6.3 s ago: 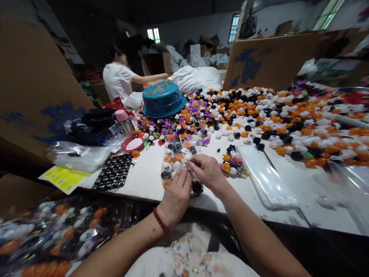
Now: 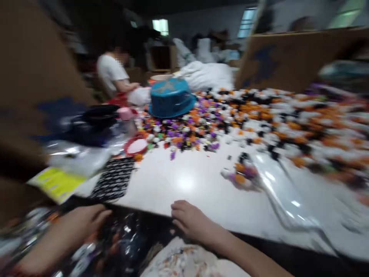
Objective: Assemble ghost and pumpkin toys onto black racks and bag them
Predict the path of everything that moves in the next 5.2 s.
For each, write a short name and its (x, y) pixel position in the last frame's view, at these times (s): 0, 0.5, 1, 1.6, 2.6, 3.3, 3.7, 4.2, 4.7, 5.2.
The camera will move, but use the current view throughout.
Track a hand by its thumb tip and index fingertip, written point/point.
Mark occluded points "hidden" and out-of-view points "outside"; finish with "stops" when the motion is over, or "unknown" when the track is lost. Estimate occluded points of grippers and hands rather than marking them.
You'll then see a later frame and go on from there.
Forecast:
black plastic grid rack: (114, 178) (136, 176) (157, 173) (190, 187) (169, 161) (186, 185) (191, 183) (190, 183) (193, 181) (189, 179)
orange pumpkin toy with white body: hidden (242, 177) (237, 175) (218, 179) (229, 182) (194, 177) (173, 176) (166, 178) (165, 183) (164, 182)
right hand: (176, 222)/(171, 217) (259, 188)/(253, 186) (235, 187)/(232, 187) (219, 192)/(214, 196) (219, 195)/(216, 194) (185, 187)/(187, 186) (168, 186)/(170, 186) (168, 189)/(168, 189) (169, 189)/(167, 190) (234, 181)/(234, 178)

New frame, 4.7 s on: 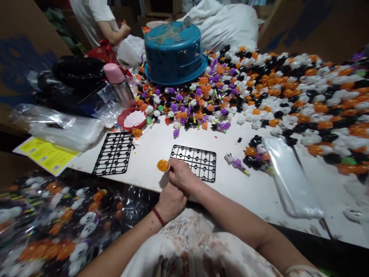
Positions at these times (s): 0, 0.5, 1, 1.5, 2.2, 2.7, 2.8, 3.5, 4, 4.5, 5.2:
white ghost toy with purple body: (232, 160) (232, 160) (185, 149) (168, 154) stops
black-headed toy figure: (249, 162) (249, 162) (249, 162) (249, 162) (253, 160) (210, 147) (191, 147) (173, 146) (170, 143) stops
white ghost toy with orange body: (261, 150) (261, 150) (261, 150) (261, 150) (261, 150) (261, 150) (261, 150) (261, 150) (261, 150) (229, 144) (177, 134)
left hand: (184, 191)/(185, 186) (187, 187)/(192, 173) (186, 189)/(189, 176) (186, 190)/(189, 177) (187, 186)/(193, 174) (188, 189)/(193, 175) (187, 189)/(192, 176) (187, 189)/(190, 177) (188, 187)/(195, 176) (187, 188)/(193, 175) (187, 188)/(192, 175)
right hand: (167, 170)/(165, 172) (239, 166)/(238, 162) (178, 161)/(179, 161) (170, 161)/(169, 161) (248, 165)/(245, 160) (199, 155)/(199, 155) (183, 153)/(183, 153) (174, 153)/(172, 151) (229, 151)/(230, 148) (220, 154)/(219, 152) (178, 145)/(175, 141)

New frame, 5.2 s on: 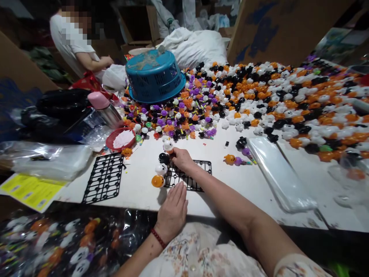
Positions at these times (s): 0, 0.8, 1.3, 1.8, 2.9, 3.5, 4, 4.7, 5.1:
orange pumpkin toy with purple body: (232, 160) (232, 160) (215, 155) (170, 176) (176, 174) (170, 178) stops
black-headed toy with purple body: (243, 148) (243, 148) (243, 148) (243, 148) (243, 148) (243, 148) (243, 148) (208, 155) (186, 167)
left hand: (185, 201)/(188, 187) (186, 199)/(189, 186) (182, 201)/(184, 187) (176, 200)/(175, 186) stops
right hand: (171, 157)/(167, 154) (199, 158)/(196, 151) (221, 164)/(218, 163) (178, 178)/(181, 175) (173, 184)/(175, 183) (171, 184)/(173, 185) (178, 181)/(176, 178) (217, 161)/(216, 160) (196, 169)/(194, 169)

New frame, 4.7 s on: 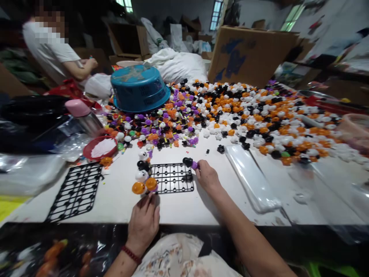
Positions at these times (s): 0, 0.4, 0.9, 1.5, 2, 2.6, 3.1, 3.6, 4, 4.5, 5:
black plastic grid rack: (170, 178) (169, 179) (171, 178) (173, 177) (174, 177) (170, 177) (149, 172) (141, 166) stops
black-headed toy with purple body: (190, 163) (168, 175) (167, 170) (155, 171) (157, 175) (118, 160) stops
black toy head: (221, 149) (221, 149) (221, 149) (221, 149) (221, 149) (209, 151) (202, 157) (168, 172) (166, 178) (173, 179) (179, 186)
black toy body with stick: hidden hidden hidden hidden hidden hidden hidden hidden (185, 144) (184, 179) (186, 190)
left hand: (157, 208)/(157, 195) (157, 209)/(157, 196) (158, 210)/(157, 195) (157, 209)/(157, 194) (157, 210)/(158, 195) (157, 206)/(157, 193) (135, 203)/(141, 196) (165, 173)/(165, 169) (163, 169)/(168, 171) (169, 168)/(176, 177) (181, 173)/(178, 188)
right hand: (198, 169)/(197, 168) (178, 177)/(176, 177) (161, 182)/(162, 179) (161, 181)/(156, 177) (160, 181)/(157, 179) (209, 150)/(207, 144) (205, 157)/(203, 157) (169, 178)/(165, 165) (184, 146)/(180, 141) (185, 181)/(180, 173) (192, 192)/(185, 188)

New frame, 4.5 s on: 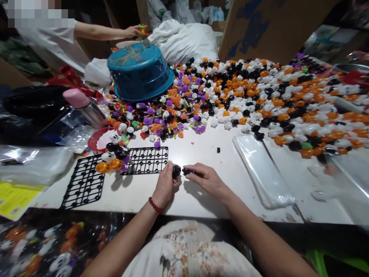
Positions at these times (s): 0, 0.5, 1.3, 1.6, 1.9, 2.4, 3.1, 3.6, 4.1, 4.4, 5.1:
black toy head: (176, 171) (184, 179) (207, 158) (218, 146) stops
black toy body with stick: (188, 172) (190, 182) (212, 161) (223, 152) stops
purple toy body with stick: (157, 144) (157, 144) (157, 144) (154, 138) (178, 149) (209, 163) (223, 146) (227, 145) (227, 148) (226, 150) (220, 154)
purple toy body with stick: hidden hidden hidden hidden (197, 128) (201, 126) (218, 139) (221, 140) (220, 142) (220, 143) (217, 151)
small toy body with stick: hidden hidden hidden hidden hidden hidden hidden (205, 108) (207, 134) (209, 139) (209, 149)
left hand: (171, 162)/(179, 170) (184, 168)/(182, 182) (181, 152)/(181, 158) (161, 142)/(159, 141) (184, 154)/(181, 147) (198, 132)/(202, 129) (211, 117)/(210, 121) (209, 120)/(208, 116) (209, 128)/(208, 131) (215, 134)/(210, 136) (210, 142)/(207, 149)
right hand: (188, 175)/(183, 167) (195, 187)/(189, 182) (216, 165)/(213, 162) (200, 155)/(196, 150) (184, 154)/(176, 141) (205, 169)/(204, 158) (213, 146)/(210, 144) (214, 144)/(212, 141) unknown

